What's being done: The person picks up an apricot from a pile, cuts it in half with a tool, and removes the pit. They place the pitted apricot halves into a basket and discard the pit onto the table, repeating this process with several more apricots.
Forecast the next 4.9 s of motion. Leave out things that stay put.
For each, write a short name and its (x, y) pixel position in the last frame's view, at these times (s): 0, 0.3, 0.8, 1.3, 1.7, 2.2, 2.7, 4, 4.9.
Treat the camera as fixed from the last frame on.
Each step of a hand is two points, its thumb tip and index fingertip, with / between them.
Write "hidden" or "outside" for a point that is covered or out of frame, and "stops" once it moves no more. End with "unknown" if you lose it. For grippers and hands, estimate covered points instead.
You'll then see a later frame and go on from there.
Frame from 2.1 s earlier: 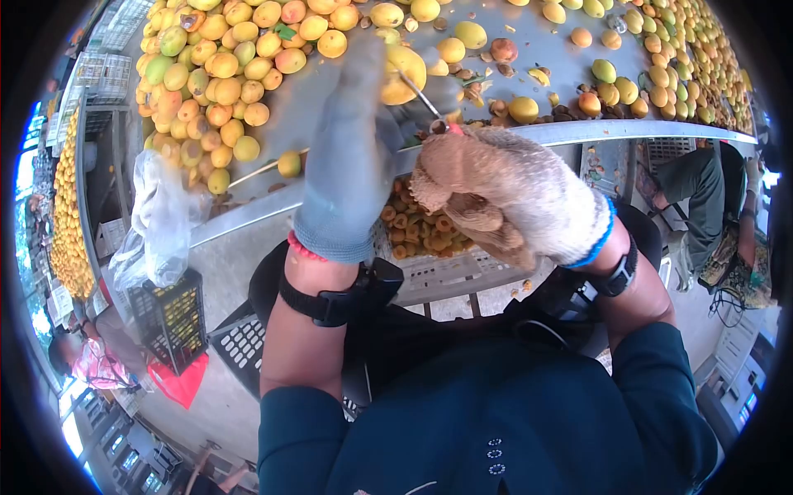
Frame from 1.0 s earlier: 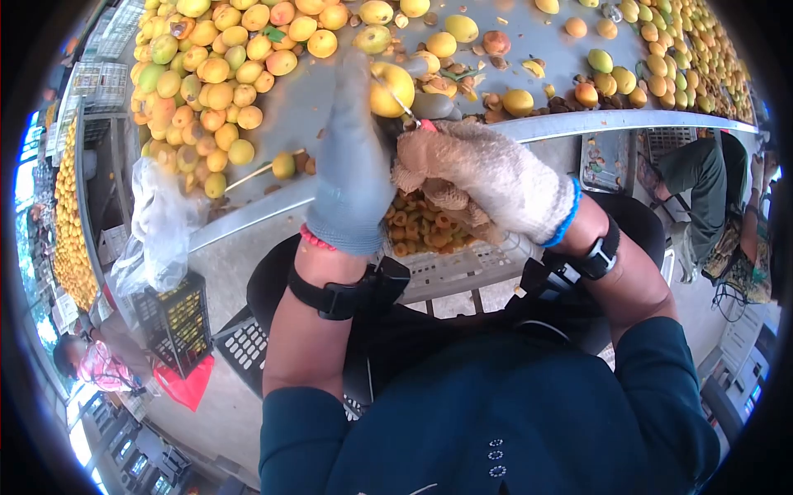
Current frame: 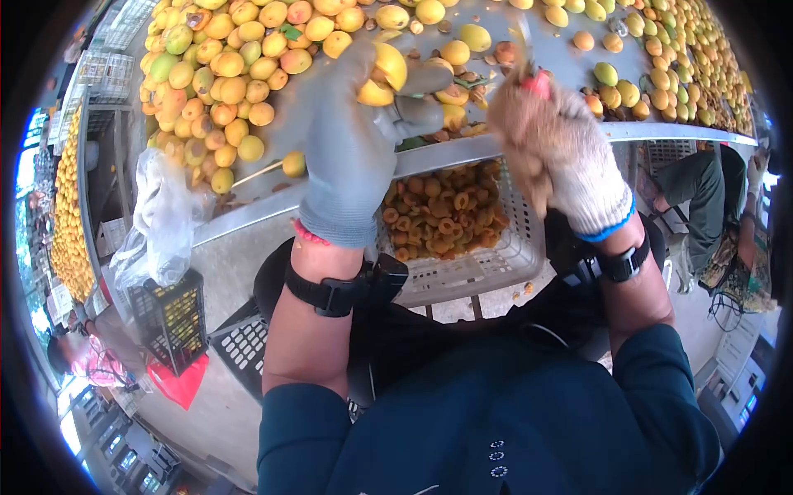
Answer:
red-handled pitting knife: (529, 68) (477, 58) (462, 68) hidden hidden hidden hidden (509, 38) (563, 25)
yellow apricot: (382, 74) (449, 103) (436, 108) (478, 117) (483, 111) (469, 91) (465, 80) (407, 48) hidden
left hand: (361, 50)/(411, 42) (443, 83)/(466, 100) (420, 108)/(436, 82) (474, 103)/(486, 90) (467, 87)/(486, 94) (448, 61)/(475, 88) (430, 51)/(470, 72) (395, 36)/(411, 30) (366, 46)/(331, 36)
right hand: (485, 146)/(464, 123) (464, 99)/(462, 104) (467, 106)/(466, 125) outside/(591, 39) outside/(589, 24) outside/(560, 10) outside/(537, 12) outside (533, 34)/(520, 53)

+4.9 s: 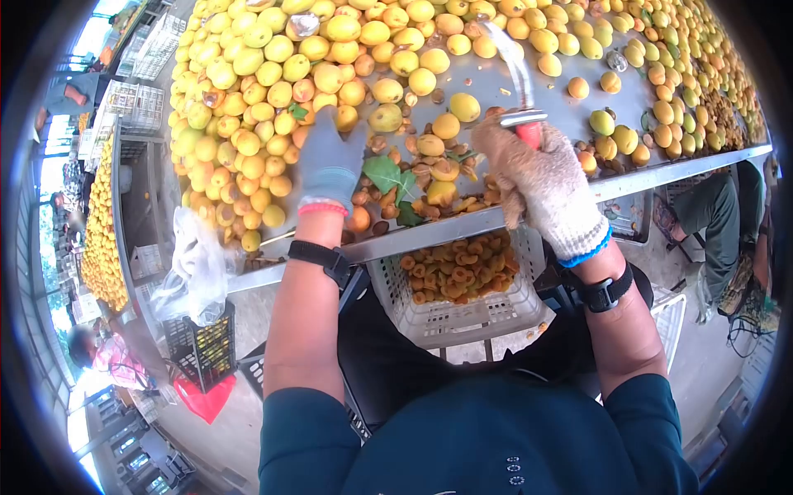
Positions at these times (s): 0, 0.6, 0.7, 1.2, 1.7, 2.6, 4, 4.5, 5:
red-handled pitting knife: (525, 111) (472, 191) (472, 220) (486, 230) (477, 231) (469, 247) (442, 222) (445, 228) (434, 225)
golden apricot: (344, 118) (375, 166) (379, 175) (425, 187) (423, 182) (420, 197) (428, 188) (419, 185) (414, 191)
left hand: (363, 126)/(333, 115) (355, 187)/(376, 123) (361, 204)/(381, 130) (412, 192)/(433, 143) (393, 170)/(426, 133) (395, 199)/(419, 155) (419, 196)/(450, 169) (388, 175)/(440, 179) (382, 174)/(450, 176)
right hand: (490, 133)/(485, 147) (459, 232)/(461, 237) (456, 258)/(455, 261) (466, 266)/(474, 272) (453, 261)/(461, 279) (443, 282)/(447, 282) (437, 251)/(427, 283) (440, 258)/(433, 289) (422, 252)/(427, 280)

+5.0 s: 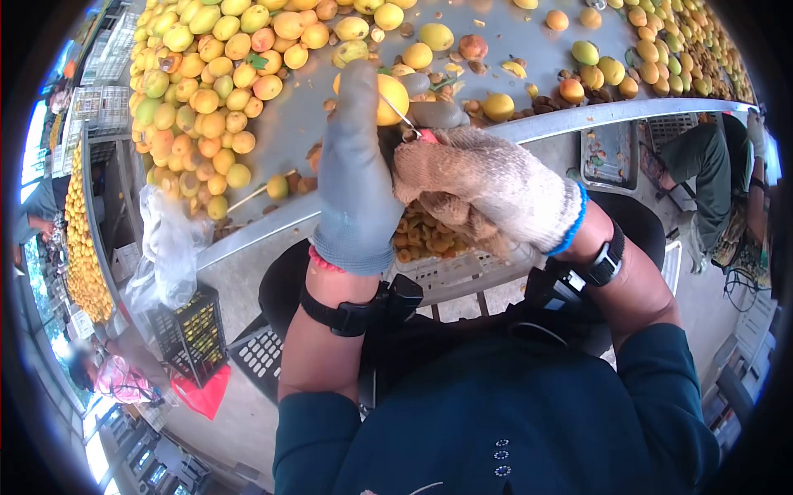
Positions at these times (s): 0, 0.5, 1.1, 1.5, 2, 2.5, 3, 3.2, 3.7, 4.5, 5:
red-handled pitting knife: (413, 129) (411, 118) (459, 55) (453, 46) (470, 57) (439, 53) (450, 149) (442, 141) (424, 99) outside outside
golden apricot: (385, 99) (388, 88) (407, 120) (374, 109) (392, 122) (381, 132) (425, 150) (421, 140) (414, 123) (459, 196) hidden
small orange apricot: (556, 20) (556, 20) (556, 20) (556, 20) (556, 20) (556, 20) (556, 20) (556, 20) (556, 20) (529, 19) (503, 21)
left hand: (344, 73)/(426, 79) (324, 81)/(398, 56) (428, 126)/(404, 43) (380, 113)/(387, 78) (368, 114)/(403, 86) (388, 129)/(387, 93) (407, 115)/(439, 125) (394, 106)/(428, 127) (395, 102)/(415, 105) (442, 169)/(468, 140) (426, 99)/(454, 95)
right hand: (401, 158)/(410, 202) (426, 159)/(404, 198) (427, 105)/(432, 120) (440, 88)/(421, 99) (440, 114)/(440, 128) (433, 117)/(422, 112) (580, 9)/(533, 63) (463, 75)/(464, 74) (418, 67)/(424, 47) (507, 8)/(512, 15) (512, 19)/(503, 17)

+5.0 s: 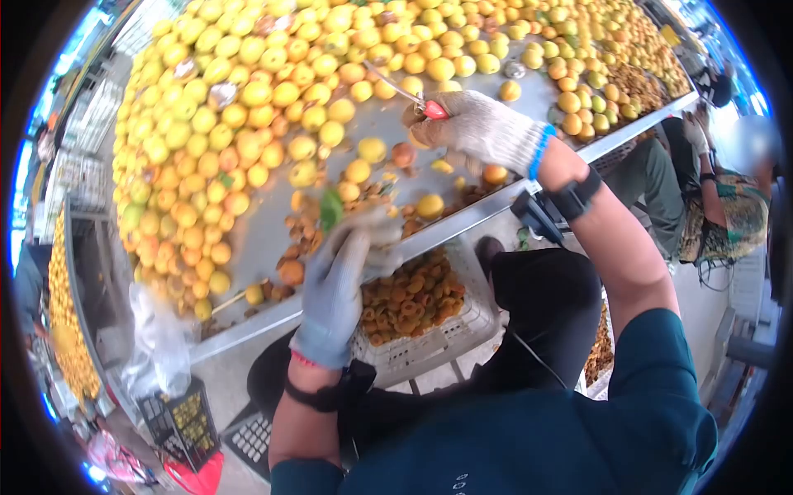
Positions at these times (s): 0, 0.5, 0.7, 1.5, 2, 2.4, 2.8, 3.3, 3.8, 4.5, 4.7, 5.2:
red-handled pitting knife: (419, 103) (376, 167) (345, 274) (347, 265) (325, 269) (325, 259) (327, 258) (339, 203) (396, 199) (395, 195) (391, 195) (373, 191)
small orange apricot: (419, 136) (300, 244) (291, 253) (300, 261) (296, 248) (316, 240) (311, 241) (307, 255) (304, 266) (345, 263) (355, 257) (367, 251)
left hand: (358, 231)/(382, 218) (298, 250)/(301, 203) (287, 258)/(297, 206) (289, 263)/(309, 208) (286, 247)/(309, 216) (299, 236)/(324, 208) (281, 236)/(338, 203) (321, 242)/(338, 217) (291, 243)/(335, 246) (320, 236)/(360, 245) (331, 239)/(362, 242) (344, 230)/(371, 231)
right hand: (424, 136)/(420, 131) (359, 213)/(361, 222) (354, 301)/(357, 304) (351, 290)/(362, 312) (333, 291)/(344, 321) (328, 282)/(346, 312) (335, 272)/(343, 317) (331, 243)/(344, 235) (372, 241)/(373, 251) (435, 95)/(389, 184) (416, 100)/(376, 182) (375, 145)/(365, 158)

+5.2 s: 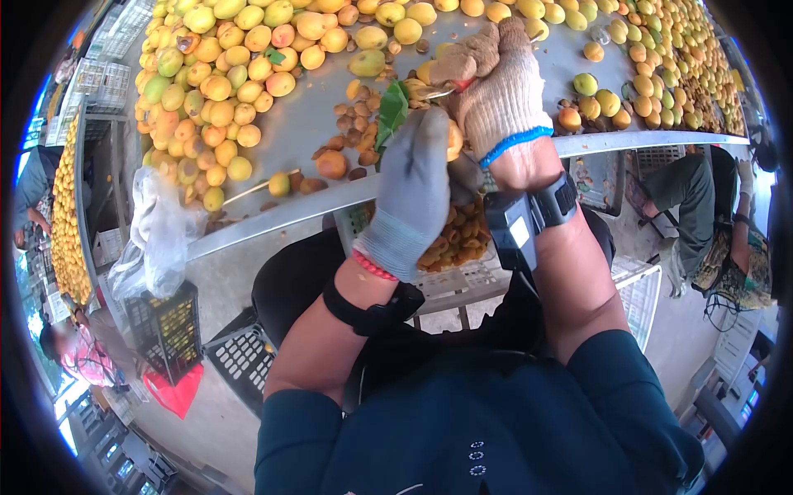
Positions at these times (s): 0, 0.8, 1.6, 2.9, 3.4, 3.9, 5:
red-handled pitting knife: (465, 83) (402, 53) (403, 146) (407, 153) (403, 139) (375, 145) (425, 92)
yellow-orange apricot: hidden hidden (340, 111) (357, 115) (361, 101) (353, 109) (411, 118)
left hand: (431, 109)/(452, 125) (362, 103)/(389, 101) (289, 105)/(371, 76) (333, 111)/(379, 82) (371, 111)/(382, 83) (327, 91)/(383, 94) (401, 121)/(412, 103)
right hand: (480, 37)/(465, 47) (435, 75)/(437, 72) (395, 179)/(398, 201) (398, 191)/(390, 212) (391, 176)/(394, 215) (364, 174)/(377, 203) (417, 136)/(427, 123)

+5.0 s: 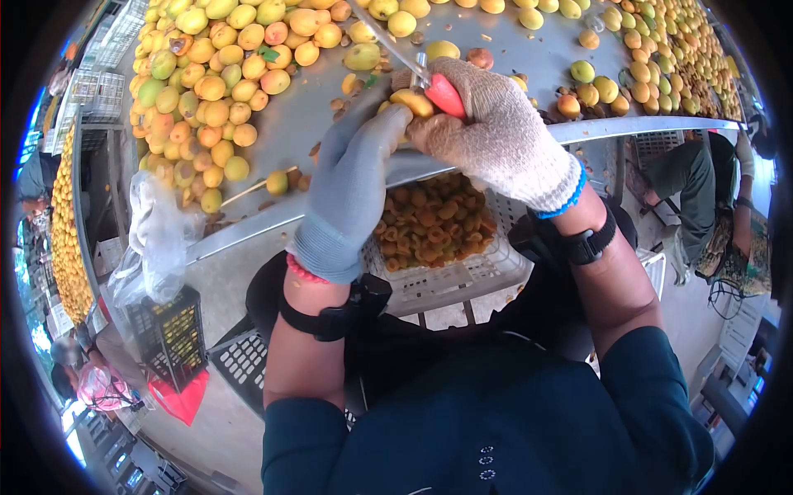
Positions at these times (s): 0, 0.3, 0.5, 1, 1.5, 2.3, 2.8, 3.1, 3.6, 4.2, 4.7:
red-handled pitting knife: (424, 78) (464, 50) (472, 94) (438, 69) (472, 123) (495, 47) (503, 18) (443, 24) (394, 56) (437, 135) (413, 156)
yellow-orange apricot: (410, 105) (389, 127) (361, 120) (409, 132) (425, 143) (438, 139) (394, 136) (343, 106) hidden hidden hidden
yellow-green apricot: (442, 53) (442, 53) (442, 53) (442, 53) (442, 53) (442, 53) (442, 53) (440, 54) (384, 92) (364, 102) (353, 114)
left hand: (400, 108)/(410, 91) (377, 121)/(405, 103) (351, 113)/(383, 86) (389, 107)/(411, 92) (402, 109)/(440, 120) (416, 96)/(439, 132) (405, 133)/(410, 122) (363, 118)/(367, 86) (334, 108)/(356, 95) (334, 117)/(366, 56) (349, 133)/(366, 83)
right hand: (417, 123)/(426, 110) (447, 102)/(436, 122) (462, 133)/(444, 139) (433, 112)/(421, 139) outside/(536, 42) (505, 2)/(483, 20) (486, 19)/(491, 41) (452, 48)/(456, 42) (405, 99)/(400, 83) (422, 165)/(412, 167) (392, 205)/(394, 205)

